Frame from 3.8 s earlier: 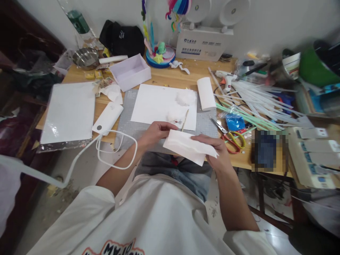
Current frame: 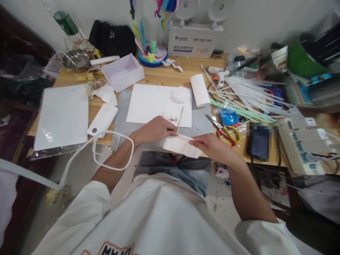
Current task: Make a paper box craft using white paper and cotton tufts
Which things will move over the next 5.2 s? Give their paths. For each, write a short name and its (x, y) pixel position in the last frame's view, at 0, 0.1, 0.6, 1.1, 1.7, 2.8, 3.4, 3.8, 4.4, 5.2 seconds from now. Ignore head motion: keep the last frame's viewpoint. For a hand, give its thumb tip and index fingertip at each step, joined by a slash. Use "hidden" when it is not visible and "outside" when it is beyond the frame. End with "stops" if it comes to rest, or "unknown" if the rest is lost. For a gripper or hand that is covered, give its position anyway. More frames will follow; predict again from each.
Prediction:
white tissue sheet: (182, 145) (182, 145) (180, 138) (185, 135) (190, 136) (186, 139) (190, 123) (185, 120) (180, 118) (191, 116)
red and yellow scissors: (224, 132) (224, 132) (224, 132) (224, 132) (224, 132) (224, 132) (224, 132) (224, 132) (223, 131) (213, 170)
left hand: (178, 135)/(174, 138) (177, 134)/(174, 137) (173, 129)/(169, 133) (168, 139)/(179, 124) (176, 135)/(180, 125) (176, 131)/(177, 129) (162, 110)/(175, 115) (174, 120)/(174, 119) (170, 114)/(171, 111) (178, 114)/(179, 112)
right hand: (188, 141)/(199, 151) (190, 140)/(199, 150) (192, 131)/(192, 135) (194, 129)/(196, 130) (196, 130)/(197, 133) (194, 131)/(193, 137) (189, 127)/(193, 123) (193, 130)/(195, 126) (227, 137)/(226, 127) (205, 170)/(204, 164)

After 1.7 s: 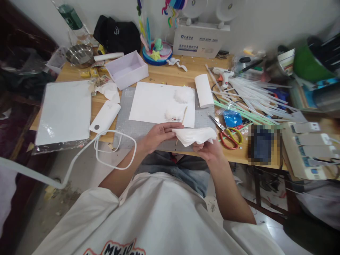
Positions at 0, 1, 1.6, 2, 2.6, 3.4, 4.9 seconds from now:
white tissue sheet: (193, 136) (189, 139) (193, 124) (188, 120) (184, 118) (195, 117) (191, 93)
red and yellow scissors: (227, 134) (227, 134) (227, 134) (227, 134) (225, 133) (216, 171) (198, 133)
left hand: (179, 134)/(183, 125) (179, 131)/(180, 128) (166, 109)/(178, 114) (178, 119)/(177, 118) (174, 113)/(174, 110) (182, 113)/(183, 111) (183, 86)/(183, 83)
right hand: (199, 130)/(200, 133) (197, 131)/(195, 137) (193, 127)/(196, 124) (196, 130)/(198, 127) (229, 138)/(228, 128) (207, 171)/(206, 165) (190, 129)/(189, 129)

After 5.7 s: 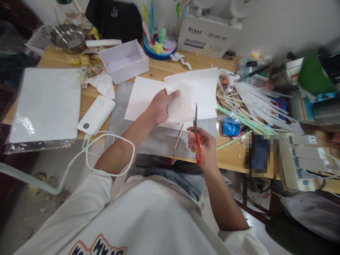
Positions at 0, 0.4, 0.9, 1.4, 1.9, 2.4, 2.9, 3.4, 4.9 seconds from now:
red and yellow scissors: (196, 136) (196, 135) (194, 135) (194, 137) (195, 139) (197, 133) (196, 132) (194, 132) (196, 128)
left hand: (183, 87)/(184, 86) (182, 88)/(183, 88) (181, 88)/(183, 88) (183, 87)/(185, 89) (183, 87)/(185, 89) (186, 93)/(186, 94) (184, 93)/(184, 94) (184, 92)/(184, 93) (184, 97)/(184, 96)
right hand: (186, 134)/(187, 131) (186, 133)/(186, 132) (184, 135)/(185, 136) (183, 138)/(186, 139) (186, 139)/(187, 136) (187, 133)/(187, 131) (185, 129)/(185, 132) (183, 130)/(186, 134) (183, 124)/(192, 136)

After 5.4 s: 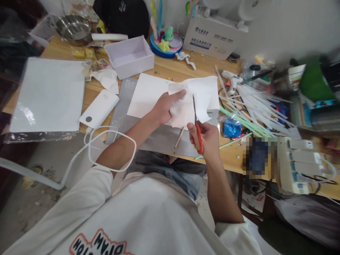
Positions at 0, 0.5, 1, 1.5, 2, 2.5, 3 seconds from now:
white tissue sheet: (190, 101) (190, 102) (189, 102) (188, 102) (187, 102) (185, 103) (178, 106)
red and yellow scissors: (197, 127) (197, 126) (198, 124) (197, 121) (197, 120) (196, 120) (193, 122)
right hand: (184, 125)/(193, 137) (188, 120)/(193, 134) (190, 116)/(191, 132) (188, 112)/(191, 127) (185, 112)/(197, 128) (183, 114)/(194, 128) (181, 118)/(192, 130)

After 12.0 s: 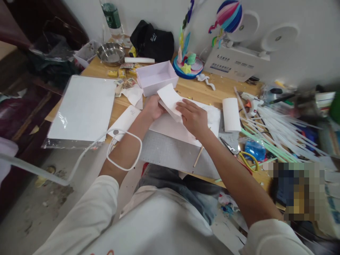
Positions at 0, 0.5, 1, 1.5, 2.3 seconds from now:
white tissue sheet: (170, 100) (172, 104) (189, 106) (195, 112) (194, 118)
left hand: (165, 95)/(170, 91) (169, 98)/(171, 92) (188, 96)/(190, 91) (189, 96)/(197, 95) (196, 101)/(200, 100)
right hand: (183, 111)/(174, 109) (180, 119)/(177, 112) (194, 96)/(188, 109) (196, 120)/(197, 122) (198, 133)/(194, 124)

